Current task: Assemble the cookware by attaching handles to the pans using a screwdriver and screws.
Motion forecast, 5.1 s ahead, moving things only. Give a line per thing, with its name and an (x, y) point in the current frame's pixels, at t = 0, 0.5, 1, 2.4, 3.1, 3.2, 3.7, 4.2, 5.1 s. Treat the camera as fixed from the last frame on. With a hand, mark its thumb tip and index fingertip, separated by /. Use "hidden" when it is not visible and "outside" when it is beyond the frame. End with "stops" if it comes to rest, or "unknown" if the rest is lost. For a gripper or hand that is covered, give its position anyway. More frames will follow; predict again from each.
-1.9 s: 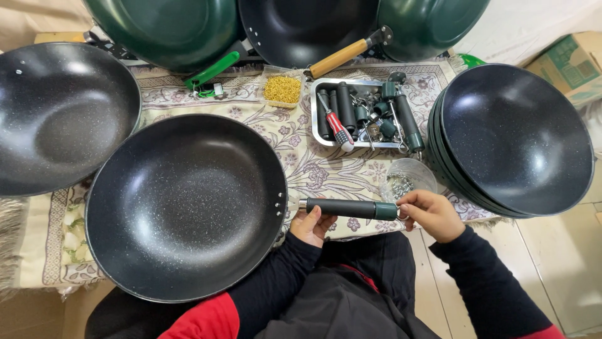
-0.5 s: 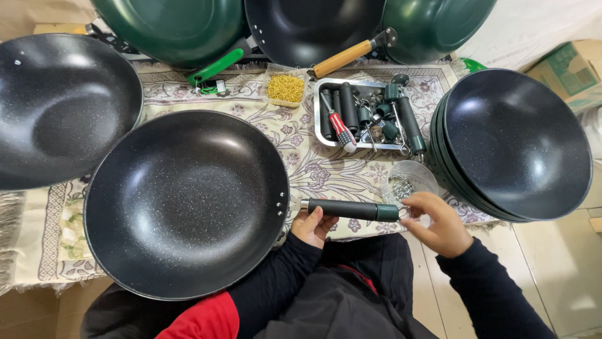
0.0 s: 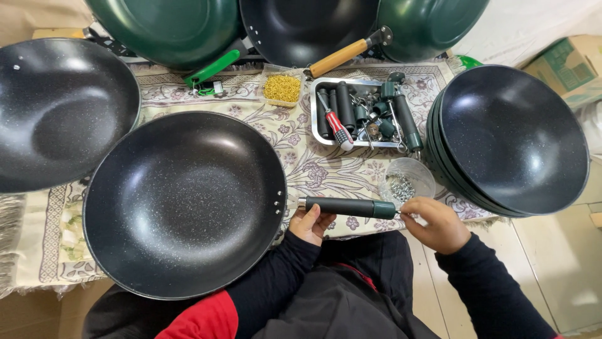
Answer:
left hand: (317, 203)/(318, 203) (319, 204)/(319, 204) (319, 205)/(320, 204) (319, 205)/(320, 204) (319, 206)/(319, 204) (317, 205)/(319, 202) (294, 197)/(317, 194) stops
right hand: (401, 217)/(399, 210) (399, 203)/(398, 199) (401, 214)/(400, 205) (398, 217)/(397, 212) (401, 215)/(399, 211) (400, 216)/(399, 211) (397, 212)/(397, 207) (398, 211)/(398, 208) (401, 207)/(400, 201)

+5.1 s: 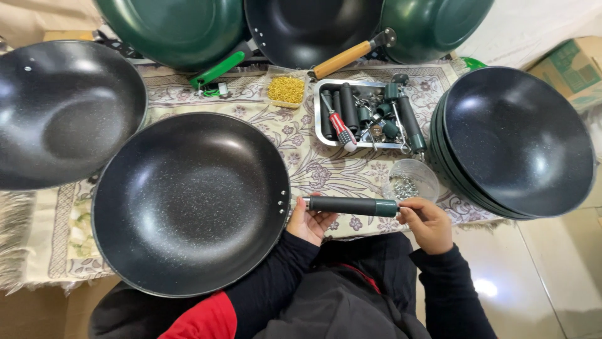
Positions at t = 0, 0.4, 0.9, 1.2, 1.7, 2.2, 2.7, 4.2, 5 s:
black speckled wok with dark green handle: (191, 204) (199, 201) (198, 200) (200, 199) (201, 198) (203, 199) (198, 201) (194, 196) (191, 202)
left hand: (296, 197)/(317, 193) (307, 196)/(318, 190) (306, 195)/(318, 189) (307, 194)/(319, 188) (300, 191)/(314, 185) (304, 191)/(314, 186) (306, 195)/(315, 188) (345, 198)/(344, 197) (368, 268)/(376, 245)
right hand: (403, 210)/(401, 204) (408, 201)/(402, 198) (406, 200)/(402, 201) (408, 199)/(404, 202) (408, 196)/(404, 198) (359, 213)/(366, 193) (359, 215)/(364, 196) (404, 199)/(397, 202) (396, 213)/(403, 195)

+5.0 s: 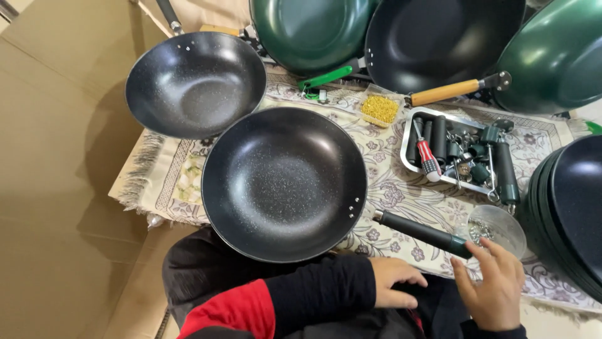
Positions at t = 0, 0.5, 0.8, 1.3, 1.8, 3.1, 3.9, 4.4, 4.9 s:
small gold screw: hidden hidden hidden hidden hidden hidden (375, 304) (412, 287) (418, 271)
left hand: (413, 303)/(425, 284) (399, 243)/(409, 224) (377, 202)/(378, 190) (368, 176)/(364, 168) (359, 164)/(357, 161) (395, 196)/(397, 168) (369, 306)/(369, 306) (383, 283)/(382, 285) (415, 266)/(415, 268)
right hand: (456, 261)/(469, 244) (412, 219)/(405, 208) (398, 165)/(398, 159) (382, 145)/(384, 141) (381, 144)/(386, 146) (397, 173)/(401, 175) (382, 303)/(383, 305) (414, 289)/(414, 291) (413, 272)/(406, 255)

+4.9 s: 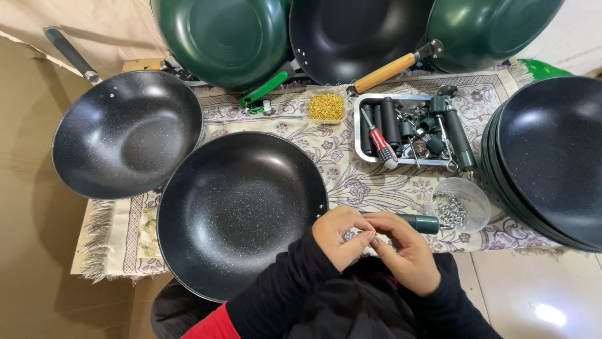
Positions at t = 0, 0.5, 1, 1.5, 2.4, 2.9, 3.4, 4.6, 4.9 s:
left hand: (371, 232)/(371, 234) (369, 240)/(374, 238) (360, 235)/(361, 236) (359, 233)/(360, 234) (361, 221)/(360, 224) (368, 241)/(371, 241) (367, 242)/(369, 240) (374, 238)/(370, 238) (363, 232)/(368, 230)
right hand: (371, 238)/(363, 224) (367, 244)/(361, 240) (365, 244)/(361, 245) (372, 242)/(369, 241) (384, 238)/(380, 229) (372, 240)/(370, 232) (383, 231)/(382, 234) (372, 240)/(366, 228) (374, 237)/(368, 233)

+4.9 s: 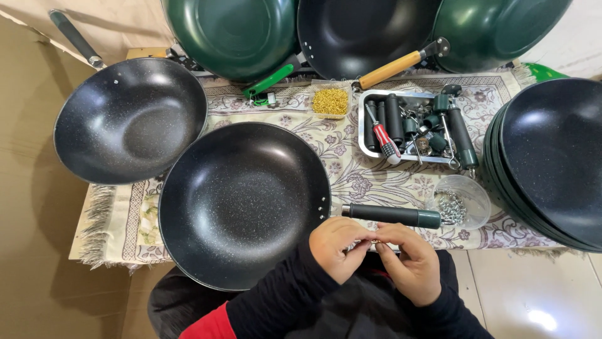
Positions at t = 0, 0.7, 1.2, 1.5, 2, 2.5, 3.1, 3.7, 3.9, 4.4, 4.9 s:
small gold screw: (374, 241) (374, 242) (374, 241) (372, 241) (389, 226) (378, 241) (374, 240) stops
left hand: (369, 238)/(375, 236) (371, 242)/(369, 244) (375, 238)/(369, 241) (362, 245)/(365, 245) (364, 241)/(368, 239) (377, 249)/(378, 238) (369, 240)/(367, 240) (371, 243)/(367, 244) (366, 242)/(364, 245) (366, 242)/(369, 237) (366, 240)/(366, 244)
right hand: (380, 244)/(374, 239) (379, 244)/(374, 241) (381, 242)/(376, 240) (380, 242)/(373, 240) (395, 228)/(391, 226) (385, 243)/(377, 238) (381, 243)/(375, 238) (378, 245)/(373, 240) (375, 244)/(369, 240) (376, 243)/(373, 243) (375, 246)/(371, 245)

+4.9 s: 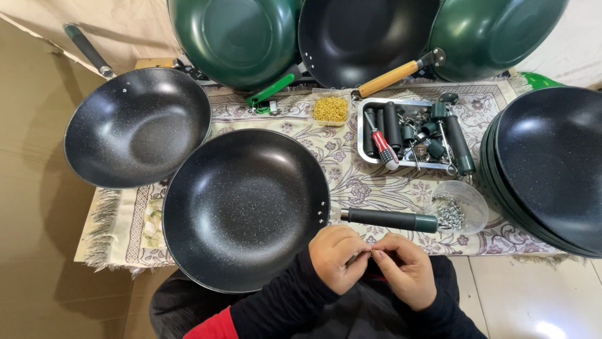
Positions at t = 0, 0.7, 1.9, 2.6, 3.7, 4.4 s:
small gold screw: (372, 250) (368, 250) (370, 249) (371, 246) (353, 241) (355, 245)
left hand: (366, 246)/(366, 249) (362, 247)/(361, 249) (345, 248)/(345, 246) (346, 248)/(347, 243) (344, 238)/(344, 236) (338, 234)/(335, 232)
right hand: (376, 252)/(372, 251) (372, 251)/(367, 249) (374, 251)/(370, 247) (377, 246)/(373, 247) (358, 241)/(357, 240) (359, 247)/(359, 249)

